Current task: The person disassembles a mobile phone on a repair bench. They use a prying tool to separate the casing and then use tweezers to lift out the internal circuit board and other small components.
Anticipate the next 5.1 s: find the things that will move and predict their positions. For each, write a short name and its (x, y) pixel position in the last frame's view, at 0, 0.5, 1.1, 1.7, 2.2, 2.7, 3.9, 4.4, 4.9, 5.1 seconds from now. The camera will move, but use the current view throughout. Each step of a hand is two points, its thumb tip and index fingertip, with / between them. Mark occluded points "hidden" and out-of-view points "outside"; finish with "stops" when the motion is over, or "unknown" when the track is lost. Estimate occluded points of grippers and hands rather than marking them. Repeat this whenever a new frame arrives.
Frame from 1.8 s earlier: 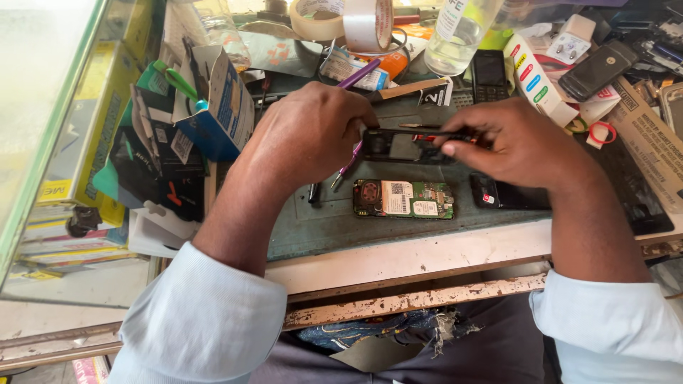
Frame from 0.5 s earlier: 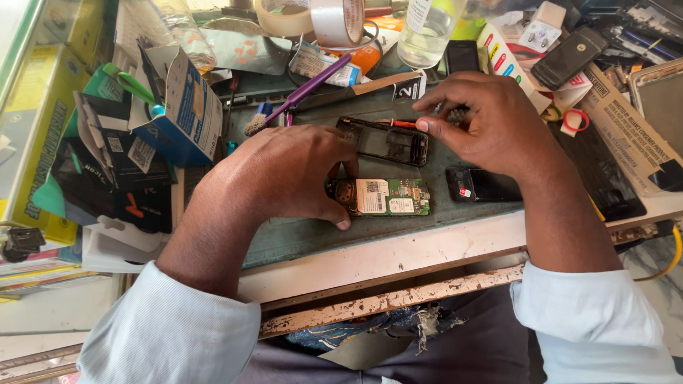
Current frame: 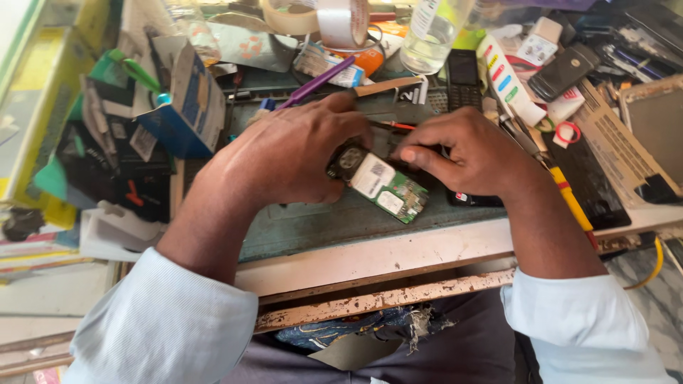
green phone circuit board: (379, 182) (389, 171) (390, 173) (368, 187) (364, 199) (364, 199) (371, 201) stops
phone front housing with keypad: (372, 194) (376, 181) (377, 184) (362, 200) (361, 214) (361, 214) (370, 217) stops
left hand: (335, 190)/(364, 148) (340, 166)/(385, 115) (343, 171)/(387, 119) (325, 202)/(346, 152) (302, 102)/(306, 89) (263, 96)/(264, 96) (340, 225)/(349, 169) (341, 226)/(349, 180) (343, 229)/(360, 177) (342, 230)/(361, 177)
right hand: (406, 157)/(402, 151) (414, 172)/(412, 164) (414, 173)/(414, 167) (447, 102)/(449, 104) (494, 56)/(494, 68) (541, 59)/(523, 69) (513, 158)/(523, 146) (523, 161)/(527, 147) (531, 158)/(532, 143) (525, 160)/(530, 147)

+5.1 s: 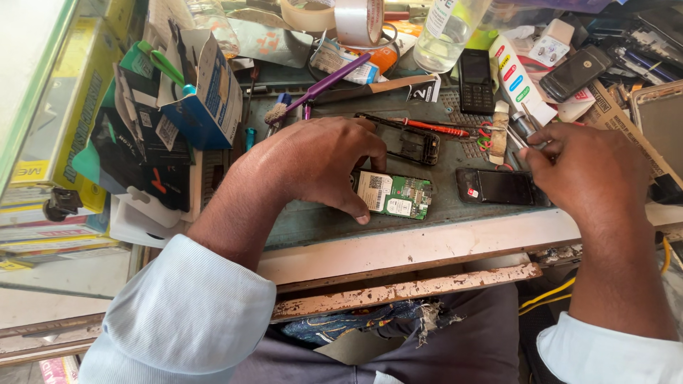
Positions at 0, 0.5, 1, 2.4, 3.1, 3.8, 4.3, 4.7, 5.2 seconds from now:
phone front housing with keypad: (384, 212) (383, 212) (383, 215) (340, 217) stops
metal tweezers: (522, 144) (591, 144) (489, 235) (438, 249) (450, 242) (442, 245) (453, 238) stops
right hand: (535, 159)/(540, 147) (604, 125)/(602, 104) (465, 216)/(471, 199) (417, 227)/(422, 211) (423, 221)/(432, 208) (418, 222)/(427, 212) (426, 221)/(437, 209) (421, 224)/(429, 209) (426, 217)/(434, 205)

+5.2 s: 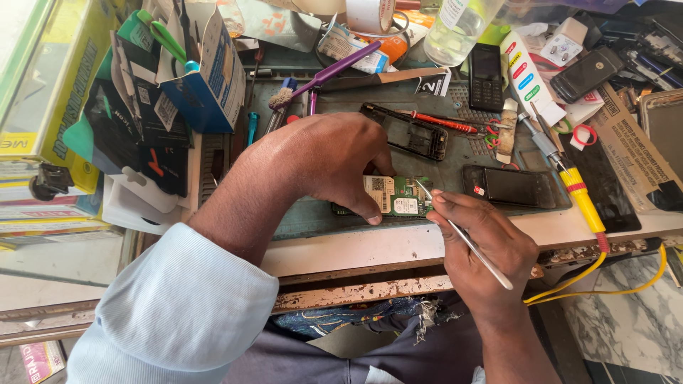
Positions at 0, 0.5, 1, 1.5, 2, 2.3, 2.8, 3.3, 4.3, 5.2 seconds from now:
metal tweezers: (464, 237) (474, 238) (466, 244) (464, 245) (472, 252) (465, 246) (465, 248) (464, 247) (509, 236) (479, 221)
left hand: (369, 225)/(388, 177) (400, 183)/(402, 170) (402, 182)/(400, 171) (403, 180)/(402, 175) (400, 157)/(408, 148) (400, 163)/(399, 159) (403, 161)/(414, 153) (407, 130)/(409, 124) (392, 203)/(378, 165) (368, 227)/(388, 173)
right hand: (432, 213)/(442, 201) (436, 215)/(447, 202) (429, 219)/(438, 209) (429, 220)/(439, 210) (430, 223)/(440, 212) (427, 221)/(439, 211) (427, 222)/(440, 210) (427, 222)/(439, 212) (477, 214)/(475, 200) (452, 205)/(460, 183)

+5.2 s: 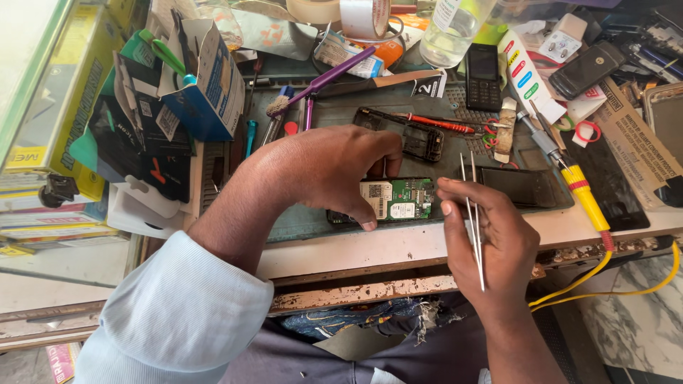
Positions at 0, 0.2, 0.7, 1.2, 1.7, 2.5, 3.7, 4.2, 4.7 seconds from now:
green phone circuit board: (385, 199) (387, 195) (391, 197) (391, 197) (391, 194) (392, 177) (411, 196) (428, 177) (428, 183)
phone front housing with keypad: (343, 218) (342, 210) (344, 208) hidden hidden (382, 208) stops
metal tweezers: (473, 221) (468, 221) (471, 225) (471, 225) (471, 227) (462, 229) (505, 224) (531, 222) (507, 222)
left hand: (363, 229)/(381, 175) (368, 213)/(391, 168) (378, 201)/(408, 169) (388, 204)/(410, 172) (380, 229)/(415, 169) (389, 200)/(412, 161) (398, 231)/(469, 123) (375, 194)/(394, 143) (383, 190)/(416, 134)
right hand: (446, 205)/(453, 183) (438, 209)/(448, 183) (434, 216)/(452, 187) (431, 218)/(449, 193) (436, 218)/(448, 195) (426, 222)/(439, 197) (439, 227)/(474, 188) (458, 216)/(503, 178) (443, 225)/(474, 185)

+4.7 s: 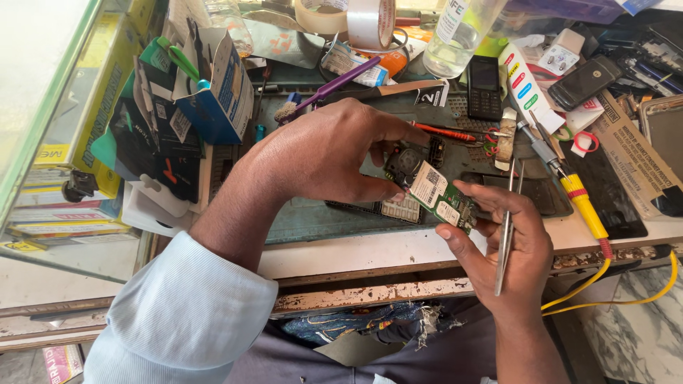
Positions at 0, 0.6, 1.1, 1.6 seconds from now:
left hand: (387, 194)/(420, 140) (401, 167)/(399, 165) (403, 170)/(401, 165) (382, 182)/(427, 150)
right hand: (445, 229)/(475, 191) (483, 214)/(471, 201) (492, 213)/(471, 201) (457, 225)/(483, 191)

